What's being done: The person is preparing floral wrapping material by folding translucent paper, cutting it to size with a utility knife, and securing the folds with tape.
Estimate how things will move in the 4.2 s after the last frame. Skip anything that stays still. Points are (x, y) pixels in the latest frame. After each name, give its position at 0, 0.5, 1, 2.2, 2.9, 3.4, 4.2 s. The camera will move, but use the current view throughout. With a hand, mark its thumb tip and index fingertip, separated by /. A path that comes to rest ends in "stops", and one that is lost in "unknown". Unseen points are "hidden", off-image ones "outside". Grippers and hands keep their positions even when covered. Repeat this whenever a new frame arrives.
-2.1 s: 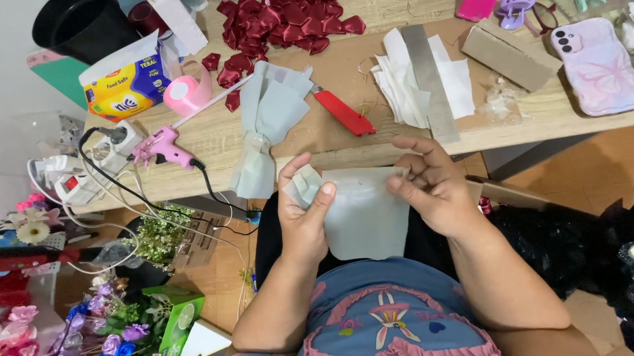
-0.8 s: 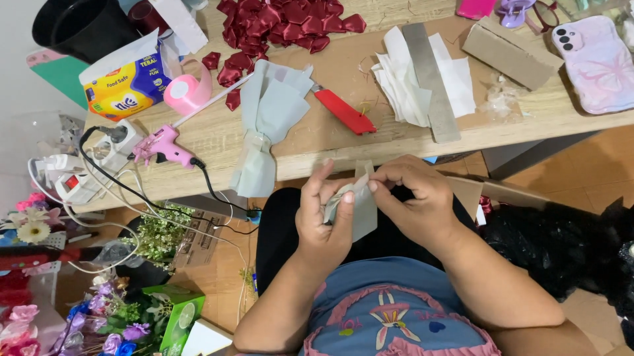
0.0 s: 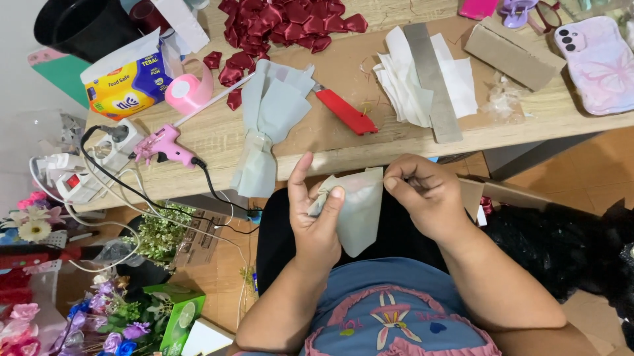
pale green translucent paper sheet: (361, 210) (299, 201) (326, 199) (384, 219) (409, 190) (416, 107) (439, 85)
pale green translucent paper sheet: (320, 198) (247, 191) (278, 186) (329, 193) (332, 185) (372, 135) hidden
metal ruler: (432, 83) (432, 83) (432, 83) (432, 83) (432, 83) (432, 83) (454, 52)
left hand: (335, 193)/(307, 162) (267, 178)/(239, 153) (300, 176)/(275, 149) (350, 194)/(335, 158) (357, 190)/(339, 157) (411, 121)/(404, 108) (419, 94)/(394, 61)
right hand: (388, 178)/(387, 182) (546, 90)/(546, 96) (520, 132)/(508, 119) (396, 196)/(398, 154) (436, 171)/(440, 140) (481, 123)/(486, 95) (459, 116)/(468, 97)

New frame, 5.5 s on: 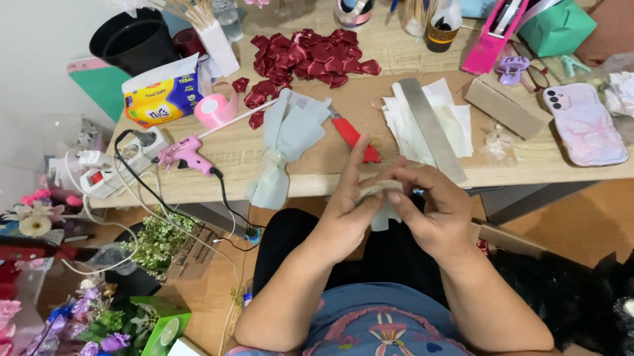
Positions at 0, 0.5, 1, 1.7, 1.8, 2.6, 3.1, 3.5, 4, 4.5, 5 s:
pale green translucent paper sheet: (382, 201) (363, 215) (363, 203) (366, 206) (366, 205) (365, 204) (410, 189) (436, 188) (422, 194) (418, 194) (413, 164)
left hand: (382, 196)/(367, 134) (350, 195)/(354, 196) (349, 192)/(354, 194) (335, 188)/(339, 193) (334, 187)/(337, 192) (322, 185)/(325, 191) (361, 193)/(338, 167) (468, 274)/(478, 274) (425, 207)/(388, 155) (386, 170)/(393, 174) (366, 130)/(379, 129)
right hand: (389, 193)/(399, 168) (385, 194)/(386, 195) (375, 194)/(401, 165) (386, 195)/(395, 159) (386, 195)/(393, 163) (402, 184)/(417, 183) (448, 170)/(458, 176) (460, 174)/(469, 187) (448, 195)/(458, 190) (456, 178)/(463, 177) (446, 161)/(451, 148)

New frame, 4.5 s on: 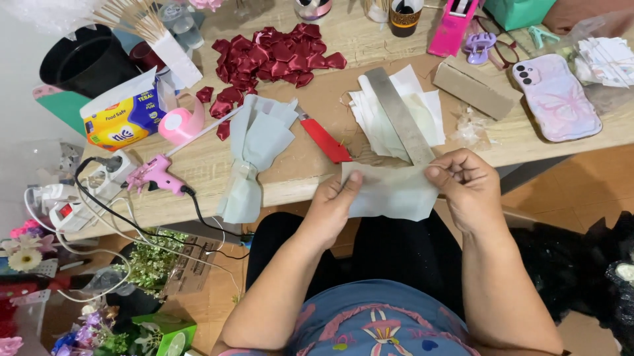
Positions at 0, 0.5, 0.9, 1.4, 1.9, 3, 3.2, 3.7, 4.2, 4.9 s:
pale green translucent paper sheet: (390, 191) (439, 141) (393, 80) (390, 109) (403, 108) (337, 157) stops
bouquet wrapped in pale green paper: (253, 151) (253, 151) (253, 151) (253, 151) (253, 151) (251, 140) (269, 110) (314, 123) (308, 133) (329, 123)
metal ruler: (400, 120) (404, 116) (399, 115) (398, 104) (429, 102) (388, 128) (372, 136) stops
left hand: (357, 169)/(367, 170) (328, 130)/(344, 127) (364, 85)/(337, 73) (390, 157)/(395, 129) (420, 155)/(407, 130) (249, 184)/(222, 163) (275, 181)/(228, 158) (345, 223)/(291, 178) (325, 216)/(297, 167) (337, 217)/(283, 183)
right hand: (430, 168)/(437, 166) (418, 152)/(422, 138) (406, 161)/(420, 146) (415, 154)/(421, 132) (441, 141)/(442, 120) (411, 151)/(418, 132) (351, 187)/(355, 163) (335, 218)/(350, 159) (339, 221)/(352, 173) (331, 215)/(343, 192)

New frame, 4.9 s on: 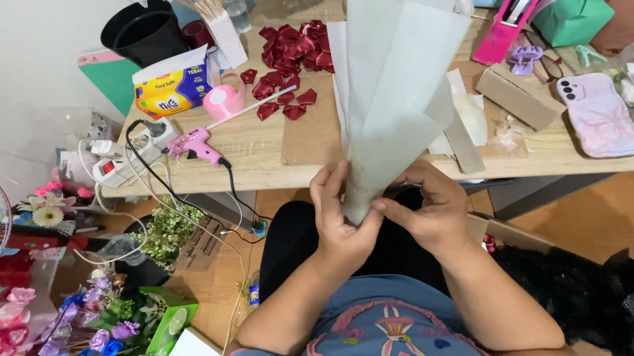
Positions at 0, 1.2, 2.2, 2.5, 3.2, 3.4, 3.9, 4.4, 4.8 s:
bouquet wrapped in pale green paper: (388, 109) (362, 102) (370, 116) (393, 105) (370, 104) (229, 99) (265, 101) (238, 106) (265, 107)
red utility knife: (368, 135) (368, 135) (368, 135) (368, 135) (368, 135) (368, 135) (353, 120) (375, 121) (367, 186)
left hand: (384, 200)/(339, 159) (369, 195)/(324, 169) (376, 213)/(352, 158) (375, 200)/(341, 158) (338, 181)/(308, 154) (287, 168)/(245, 155) (318, 171)/(276, 151) (296, 187)/(284, 145) (307, 187)/(278, 158)
right hand: (377, 199)/(391, 178) (369, 186)/(381, 169) (379, 185)/(401, 155) (387, 188)/(411, 167) (381, 181)/(386, 176) (450, 140)/(462, 136) (353, 138)/(360, 122) (376, 140)/(386, 108) (369, 201)/(376, 177)

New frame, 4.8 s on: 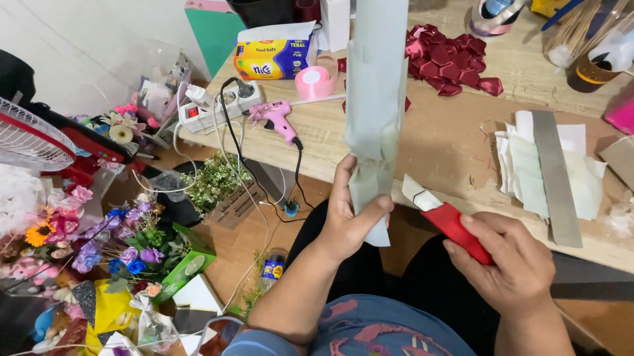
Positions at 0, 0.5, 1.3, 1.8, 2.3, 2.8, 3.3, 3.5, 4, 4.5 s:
bouquet wrapped in pale green paper: (374, 107) (390, 111) (404, 118) (426, 120) (402, 120) (376, 119) (380, 113) (413, 113) (433, 121) (453, 140)
red utility knife: (451, 222) (437, 225) (439, 215) (450, 211) (440, 210) (474, 187) (455, 158) (488, 174) stops
left hand: (387, 201)/(365, 161) (363, 196)/(362, 154) (398, 203)/(380, 165) (400, 200)/(382, 164) (392, 196)/(377, 169) (374, 187)/(377, 167) (375, 185)/(354, 159) (398, 187)/(372, 155) (403, 201)/(386, 162) (404, 211)/(411, 189)
right hand: (448, 238)/(469, 218) (439, 238)/(453, 222) (440, 229)/(453, 216) (450, 226)/(460, 211) (440, 225)/(451, 211) (463, 201)/(486, 186) (445, 163)/(461, 143) (458, 336)/outside (435, 214)/(450, 196) (435, 203)/(460, 159)

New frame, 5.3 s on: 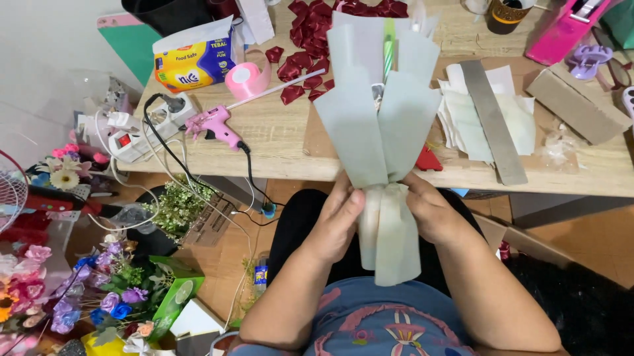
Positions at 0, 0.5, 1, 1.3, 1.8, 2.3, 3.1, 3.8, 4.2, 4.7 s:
pale green translucent paper sheet: (396, 237) (392, 210) (390, 204) (401, 196) (399, 208) (461, 177) (372, 159) (372, 172) (371, 175) (252, 174)
bouquet wrapped in pale green paper: (379, 138) (357, 125) (355, 107) (354, 132) (349, 111) (293, 72) (302, 107) stops
left hand: (360, 187)/(360, 150) (358, 184)/(337, 143) (357, 174)/(325, 133) (370, 201)/(349, 140) (363, 184)/(320, 128) (317, 138)/(272, 105) (380, 172)/(389, 170) (385, 181)/(390, 186) (374, 183)/(379, 186) (236, 176)/(227, 172)
right hand: (401, 188)/(381, 165) (403, 180)/(393, 163) (390, 192)/(396, 189) (401, 175)/(406, 179) (403, 181)/(408, 181) (489, 160)/(498, 167) (413, 193)/(434, 168) (398, 195)/(398, 193) (408, 190)/(407, 188) (628, 132)/outside

